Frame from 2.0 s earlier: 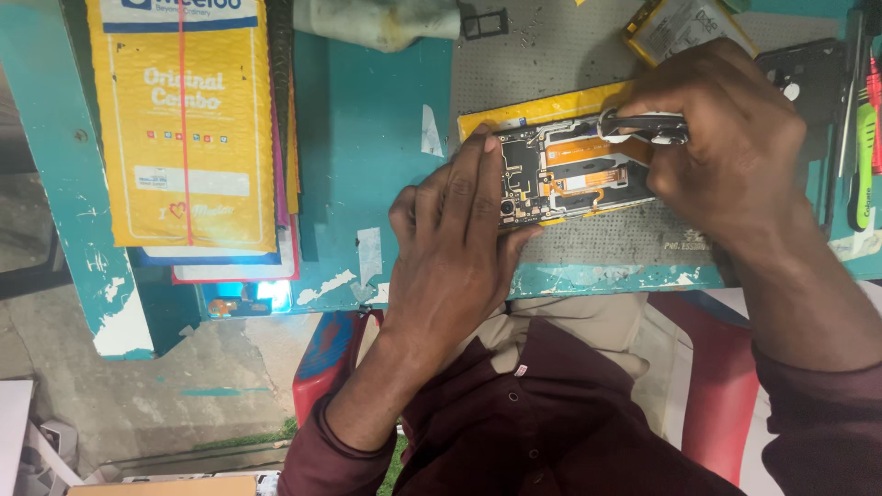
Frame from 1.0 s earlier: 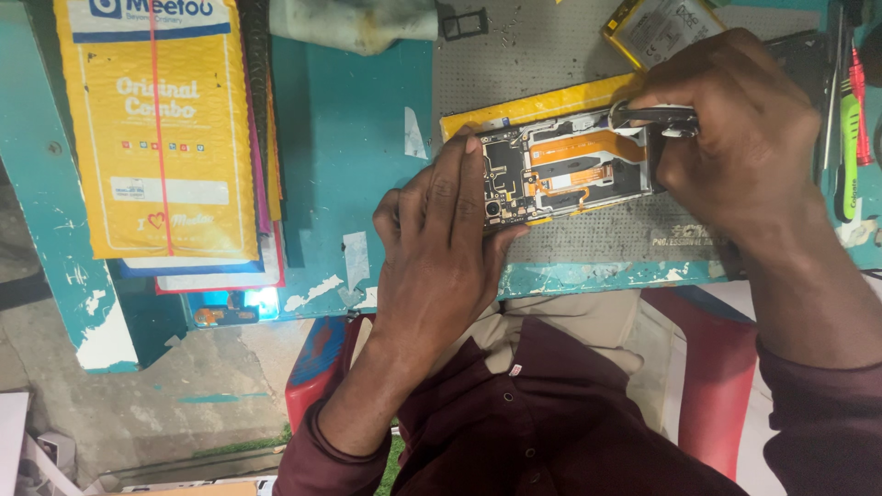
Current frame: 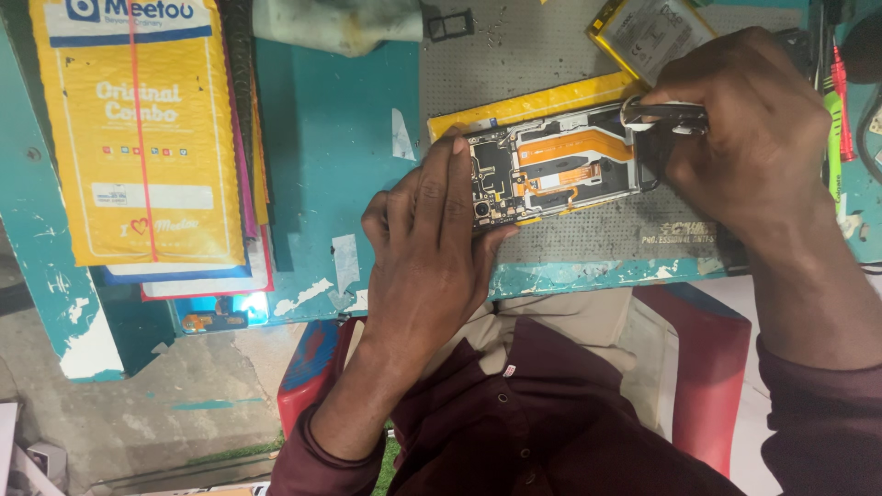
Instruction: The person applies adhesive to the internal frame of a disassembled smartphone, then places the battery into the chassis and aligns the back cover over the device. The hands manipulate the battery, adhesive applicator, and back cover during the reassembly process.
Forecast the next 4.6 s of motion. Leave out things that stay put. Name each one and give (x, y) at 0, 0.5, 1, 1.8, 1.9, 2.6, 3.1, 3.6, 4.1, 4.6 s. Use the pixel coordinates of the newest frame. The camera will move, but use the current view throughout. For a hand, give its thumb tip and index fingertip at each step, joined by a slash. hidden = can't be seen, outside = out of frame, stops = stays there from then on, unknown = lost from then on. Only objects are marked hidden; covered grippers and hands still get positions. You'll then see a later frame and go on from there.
black glue tube with blue nozzle: (663, 114) (667, 113) (768, 100) (695, 206) (684, 204) (629, 169) (618, 158) (613, 154) (680, 199) (635, 251)
left hand: (514, 235)/(454, 149) (513, 232)/(452, 149) (513, 233)/(452, 149) (514, 231)/(455, 148) (513, 232)/(455, 146) (510, 230)/(454, 143) (511, 229)/(456, 143) (510, 226)/(454, 142) (617, 296)/(622, 198) (638, 202)/(655, 166)
right hand: (675, 113)/(677, 112) (670, 118)/(680, 113) (769, 114)/(770, 105) (678, 195)/(693, 187) (663, 193)/(679, 185) (598, 162)/(614, 151) (590, 137)/(602, 139) (590, 132)/(600, 134) (690, 200)/(719, 162) (674, 207)/(678, 176)

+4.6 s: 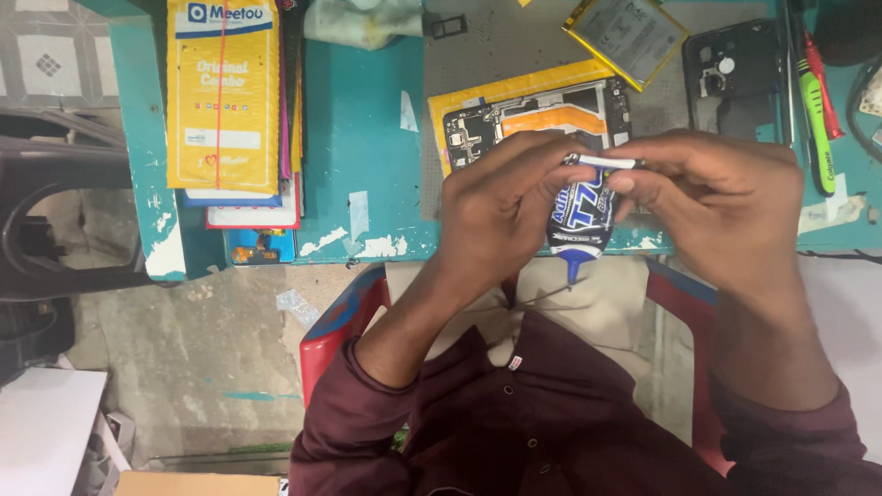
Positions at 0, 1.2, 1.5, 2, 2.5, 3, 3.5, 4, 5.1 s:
black glue tube with blue nozzle: (582, 209) (577, 219) (585, 209) (578, 218) (581, 214) (574, 196) (607, 133) (569, 144) (576, 145)
left hand: (573, 167)/(580, 137) (549, 188)/(580, 168) (569, 203)/(578, 161) (569, 195)/(578, 172) (574, 200)/(581, 169) (547, 181)/(584, 152) (472, 158)/(490, 115) (452, 214)/(458, 156) (467, 203)/(465, 160)
right hand: (610, 173)/(609, 149) (604, 202)/(602, 172) (616, 190)/(610, 173) (606, 194)/(596, 173) (594, 198)/(601, 170) (595, 192)/(598, 163) (608, 127)/(614, 102) (580, 125)/(580, 129) (587, 123)/(594, 125)

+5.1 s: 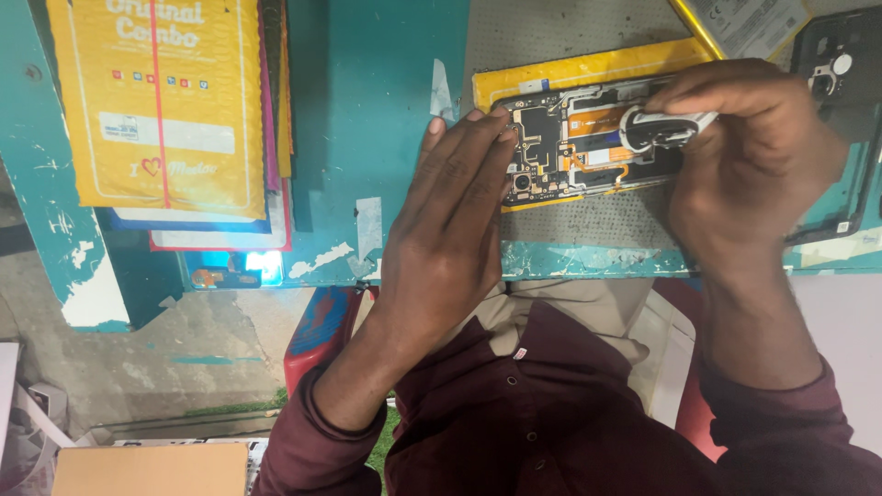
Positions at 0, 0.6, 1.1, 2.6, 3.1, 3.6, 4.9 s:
black glue tube with blue nozzle: (657, 130) (743, 122) (747, 151) (646, 126) (639, 131) (642, 130) (697, 164)
left hand: (499, 190)/(510, 136) (612, 206)/(609, 147) (502, 163)/(504, 123) (538, 218)/(495, 98) stops
right hand: (682, 101)/(690, 106) (770, 139)/(786, 77) (728, 169)/(776, 115) (691, 125)/(648, 104) (681, 121)/(635, 104) (669, 125)/(637, 110) (717, 153)/(702, 146)

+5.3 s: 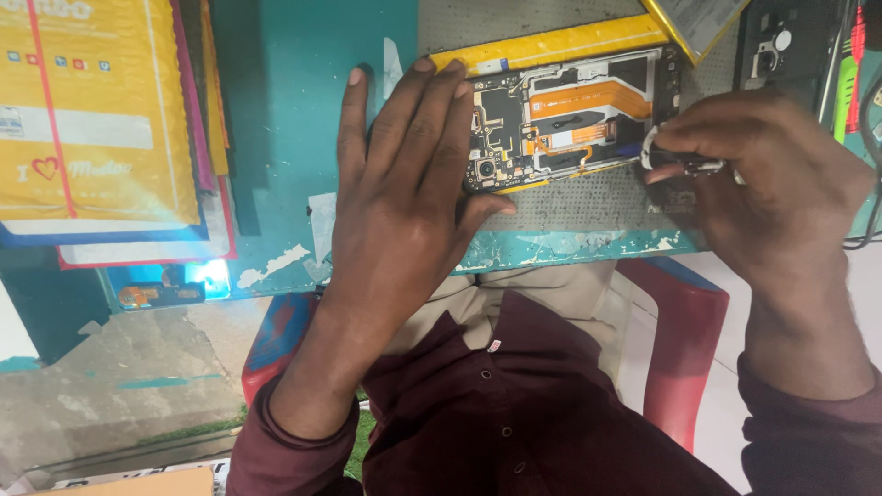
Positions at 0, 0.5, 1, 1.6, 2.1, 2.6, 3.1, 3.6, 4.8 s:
black glue tube with blue nozzle: (673, 157) (682, 154) (676, 157) (681, 156) (693, 155) (682, 165) (596, 174) (597, 173) (748, 173)
right hand: (685, 143)/(676, 134) (698, 141)/(691, 132) (663, 141)/(685, 143) (691, 139)/(691, 138) (701, 145)/(702, 137) (684, 146)/(682, 134) (584, 172)/(589, 156) (586, 175)/(592, 152) (708, 179)/(716, 157)

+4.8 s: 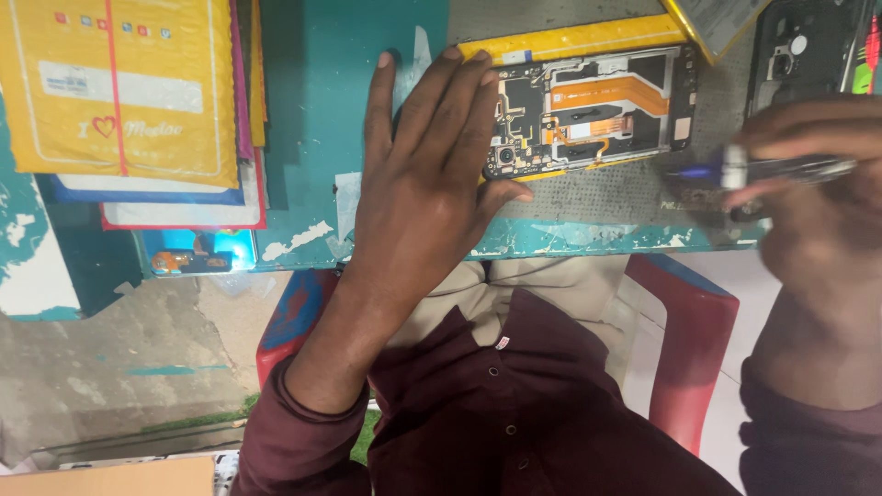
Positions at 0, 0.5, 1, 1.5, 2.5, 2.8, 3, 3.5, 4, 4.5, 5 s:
black glue tube with blue nozzle: (769, 169) (700, 148) (666, 147) (674, 145) (689, 149) (743, 133) (821, 106) (718, 57) (642, 58) (626, 62) (646, 65)
right hand: (728, 176)/(738, 153) (732, 146)/(714, 127) (699, 145)/(679, 122) (667, 149)/(680, 123) (715, 144)/(699, 124) (764, 142)/(763, 118) (802, 132)/(800, 123) (740, 67)/(739, 50) (665, 48)/(651, 35) (663, 53)/(644, 43) (674, 59)/(662, 48)

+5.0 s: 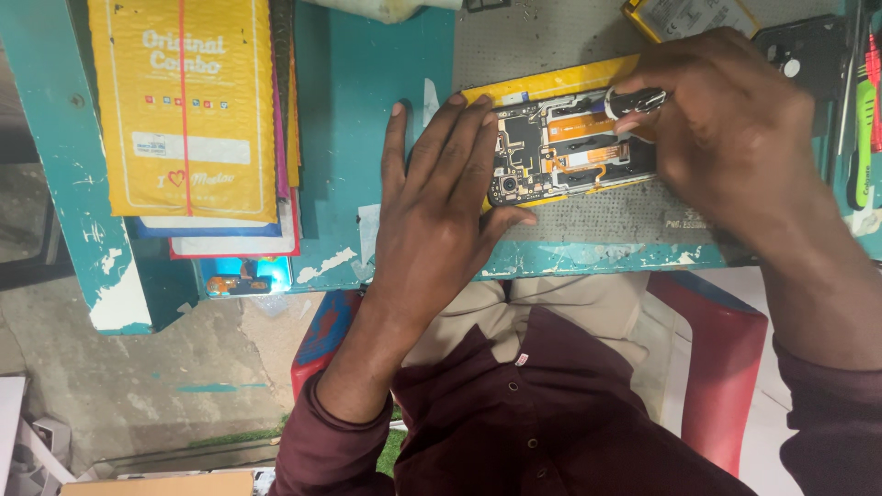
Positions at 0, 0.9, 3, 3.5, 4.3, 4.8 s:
black glue tube with blue nozzle: (631, 102) (631, 98) hidden hidden (722, 216) (705, 235)
stained whitish cloth rag: (379, 7) (379, 7) (379, 7) (379, 7) (379, 7) outside
left hand: (533, 222)/(489, 120) (535, 220)/(489, 117) (485, 196)/(467, 125) (198, 304)/(192, 274) (402, 118)/(430, 56) outside

